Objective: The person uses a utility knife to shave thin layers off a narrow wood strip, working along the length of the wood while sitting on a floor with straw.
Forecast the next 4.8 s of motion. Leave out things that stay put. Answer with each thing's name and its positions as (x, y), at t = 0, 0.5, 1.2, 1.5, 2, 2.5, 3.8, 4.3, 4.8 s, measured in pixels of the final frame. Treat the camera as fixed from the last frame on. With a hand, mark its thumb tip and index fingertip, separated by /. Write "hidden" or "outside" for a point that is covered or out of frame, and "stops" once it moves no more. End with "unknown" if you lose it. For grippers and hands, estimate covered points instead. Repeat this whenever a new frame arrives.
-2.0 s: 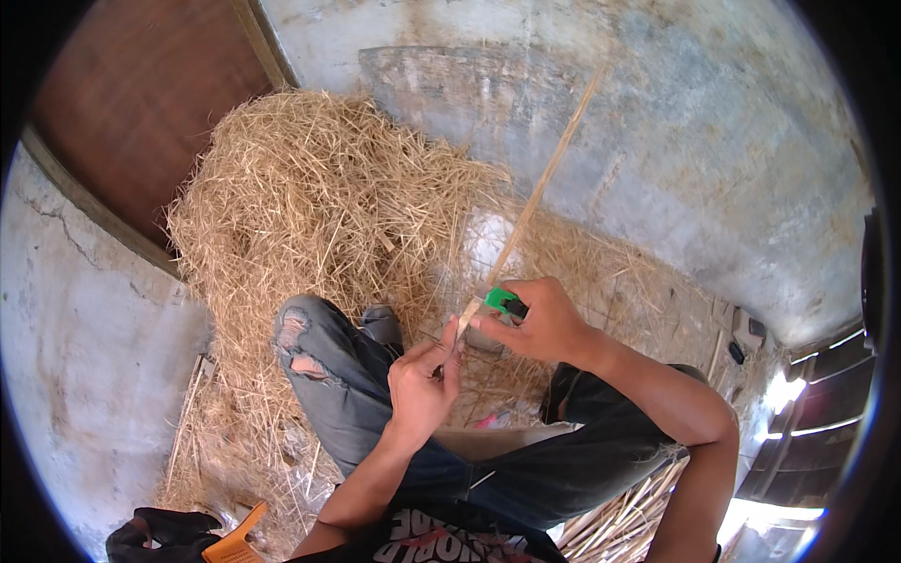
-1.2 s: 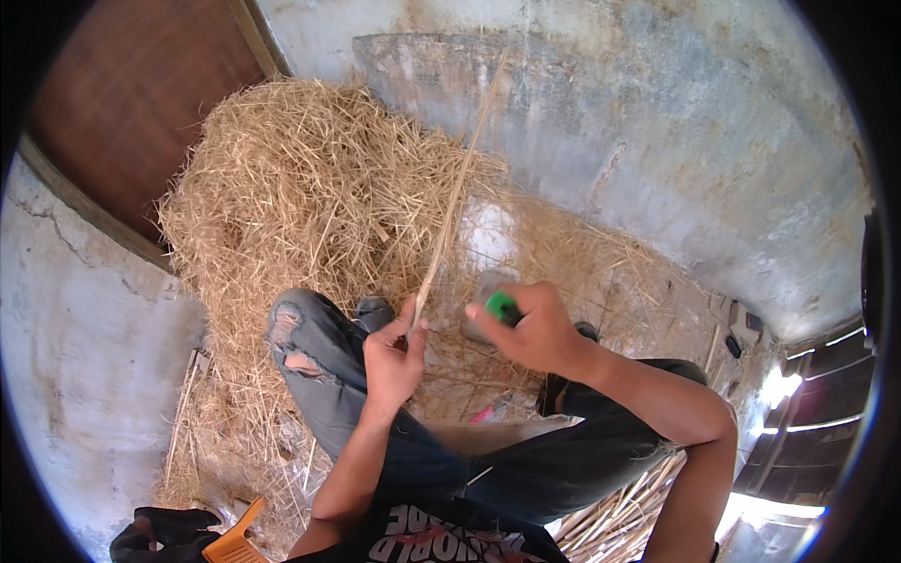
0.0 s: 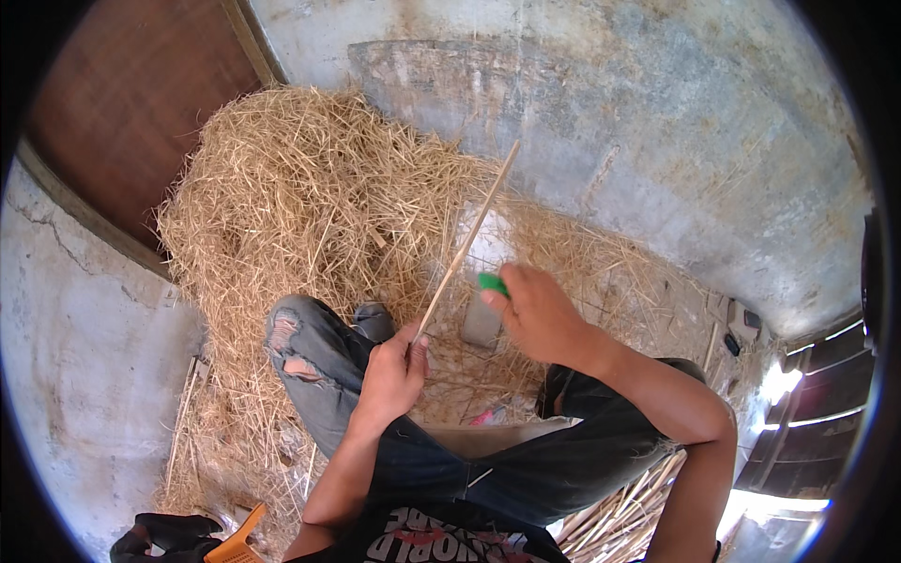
narrow wood strip: (466, 246) (478, 256) (444, 266) (475, 260) (451, 340) (506, 375) (442, 424) (417, 402) (418, 410)
green utility knife: (494, 284) (476, 299) (581, 202) (491, 300) (661, 193) (560, 343) (486, 386) (446, 392) (507, 339)
left hand: (425, 341)/(426, 318) (435, 348)/(433, 326) (405, 374)/(411, 354) (433, 365)/(438, 343) (401, 439)/(409, 419) (443, 461)/(446, 427) (424, 472)/(434, 438) (411, 453)/(410, 417) (409, 462)/(409, 429)
right hand: (485, 298)/(504, 284) (468, 306)/(491, 300) (566, 202)/(575, 218) (483, 310)/(505, 307) (654, 188)/(657, 211) (529, 350)/(534, 341) (475, 395)/(495, 387) (439, 403)/(475, 392) (496, 345)/(509, 346)

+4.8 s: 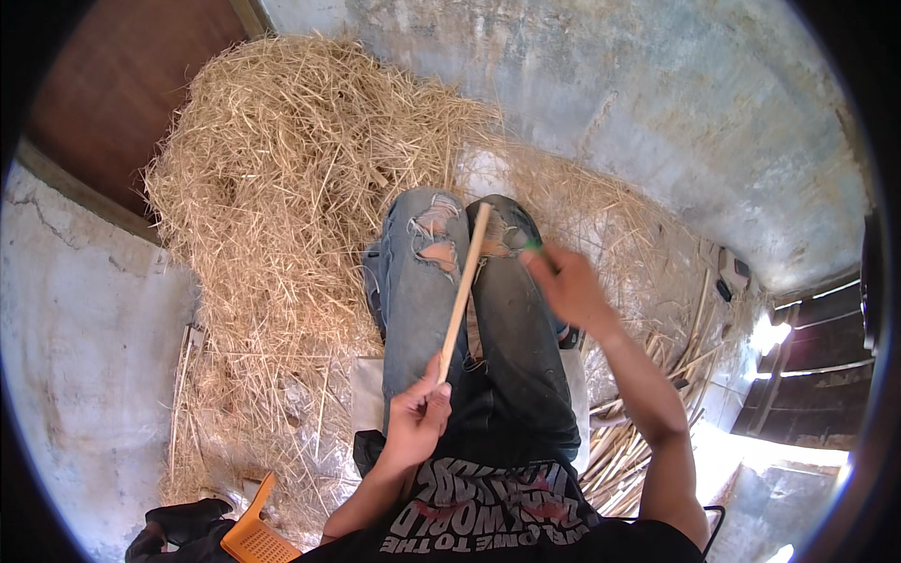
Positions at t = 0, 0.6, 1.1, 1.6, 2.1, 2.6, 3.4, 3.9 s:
narrow wood strip: (453, 331) (456, 327) (455, 335) (461, 336) (461, 348) (455, 318) (463, 329) (458, 333)
green utility knife: (541, 252) (492, 284) (502, 316) (505, 283) (585, 211) (474, 342) (481, 349) (497, 283)
left hand: (448, 389)/(444, 354) (455, 387)/(446, 350) (451, 391)/(442, 355) (455, 392)/(444, 358) (457, 406)/(448, 374) (453, 376)/(443, 342) (456, 391)/(447, 357) (454, 392)/(445, 358)
right hand: (533, 256)/(541, 261) (493, 288)/(517, 286) (495, 325)/(517, 322) (490, 305)/(519, 301) (572, 207)/(579, 225) (466, 355)/(494, 347) (472, 357)/(502, 352) (484, 300)/(508, 302)

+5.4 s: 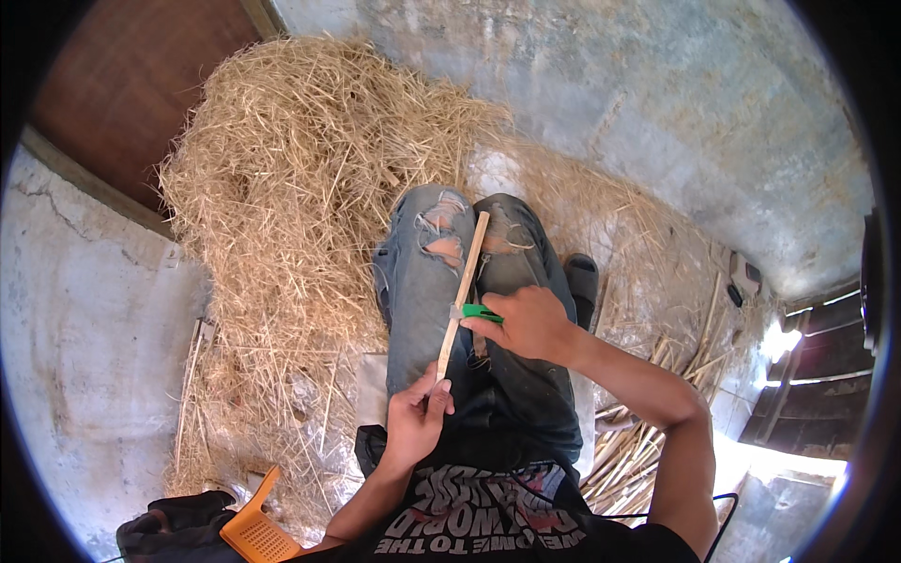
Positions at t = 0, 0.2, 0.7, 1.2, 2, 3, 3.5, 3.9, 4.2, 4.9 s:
narrow wood strip: (452, 331) (458, 336) (448, 319) (445, 309) (447, 328) (458, 331) (443, 317) (452, 322) (451, 327) (454, 332)
green utility knife: (480, 312) (514, 232) (479, 322) (472, 295) (588, 192) (504, 271) (524, 255) (496, 285) (484, 294) (503, 241)
left hand: (448, 386)/(446, 361) (453, 394)/(452, 369) (445, 380)/(441, 353) (444, 375)/(439, 344) (438, 401)/(437, 374) (447, 409)/(444, 379) (434, 401)/(433, 372) (443, 400)/(441, 370) (444, 406)/(441, 375) (444, 412)/(441, 380)
right hand: (470, 321)/(501, 314) (514, 228)/(535, 238) (473, 334)/(494, 328) (466, 305)/(499, 298) (566, 191)/(576, 207) (491, 289)/(522, 293) (508, 274)/(512, 274) (484, 298)/(520, 299) (477, 307)/(508, 299) (496, 247)/(515, 247)

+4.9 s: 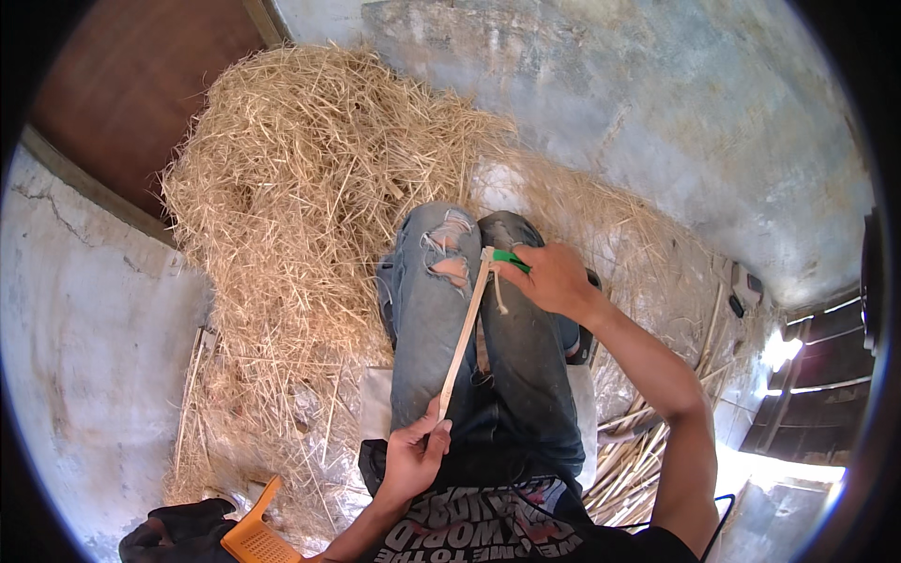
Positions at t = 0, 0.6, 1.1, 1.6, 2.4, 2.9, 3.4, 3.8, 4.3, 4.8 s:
narrow wood strip: (460, 350) (467, 342) (465, 353) (476, 356) (481, 356) (468, 352) (471, 354) (469, 346) (459, 337) (462, 344)
green utility knife: (510, 259) (529, 298) (516, 273) (534, 281) (539, 290) (523, 259) (572, 240) (514, 284) (483, 337) (484, 350)
left hand: (449, 429)/(447, 398) (451, 429)/(448, 399) (453, 443)/(451, 413) (454, 445)/(452, 415) (454, 443)/(452, 414) (452, 445)/(451, 418) (446, 440)/(444, 413) (454, 432)/(450, 401) (452, 401)/(445, 368) (452, 401)/(448, 377)
right hand: (503, 266)/(521, 265) (520, 305)/(539, 310) (515, 269)/(534, 281) (526, 288)/(545, 298) (531, 300)/(550, 310) (533, 265)/(554, 272) (549, 242)/(550, 251) (488, 298)/(493, 301) (467, 356)/(488, 347) (473, 369)/(504, 361)

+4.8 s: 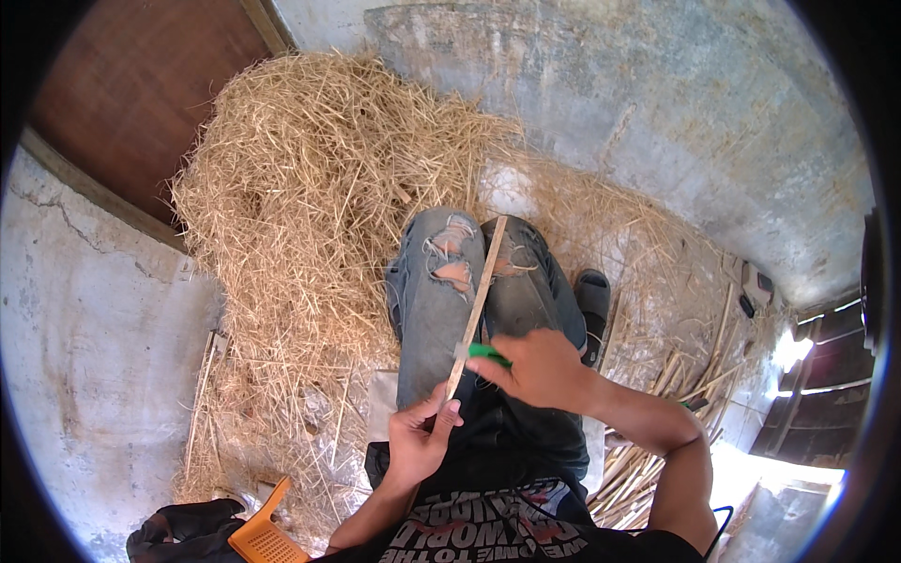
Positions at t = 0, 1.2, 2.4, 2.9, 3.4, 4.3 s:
narrow wood strip: (465, 348) (477, 351) (468, 351) (492, 369) (470, 354) (468, 345)
green utility knife: (486, 353) (644, 207) (551, 278) (557, 248) (566, 264) (498, 316)
left hand: (455, 404)/(451, 380) (458, 427)/(455, 401) (451, 426)/(448, 402) (464, 444)/(464, 423) (448, 428)/(446, 404) (446, 415)/(445, 390)
right hand: (474, 372)/(506, 364) (636, 204)/(647, 221) (538, 291)/(550, 295) (557, 264)/(569, 275) (580, 250)/(561, 277) (510, 304)/(516, 314)

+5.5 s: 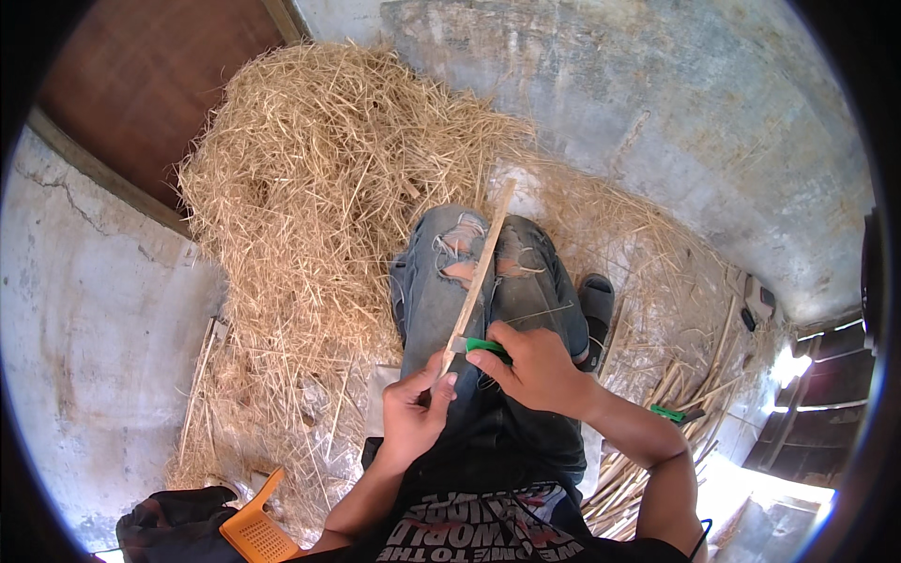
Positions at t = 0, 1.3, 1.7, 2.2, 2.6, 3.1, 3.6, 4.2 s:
narrow wood strip: (462, 322) (519, 373) (466, 337) (461, 340) (506, 366) (465, 353) (454, 345) (509, 375)
green utility knife: (483, 346) (597, 235) (524, 316) (483, 356) (612, 237) (505, 328) (480, 339) (643, 154)
left hand: (451, 379)/(447, 352) (468, 435)/(470, 413) (450, 401)/(451, 377) (451, 395)/(451, 369) (461, 435)/(466, 410) (453, 396)/(466, 374) (449, 385)/(461, 364) (459, 447)/(476, 426)
right hand: (473, 363)/(503, 356) (578, 231)/(587, 250) (510, 324)/(528, 326) (468, 370)/(504, 361) (603, 227)/(612, 243) (497, 340)/(522, 337) (467, 355)/(501, 346) (630, 160)/(629, 182)

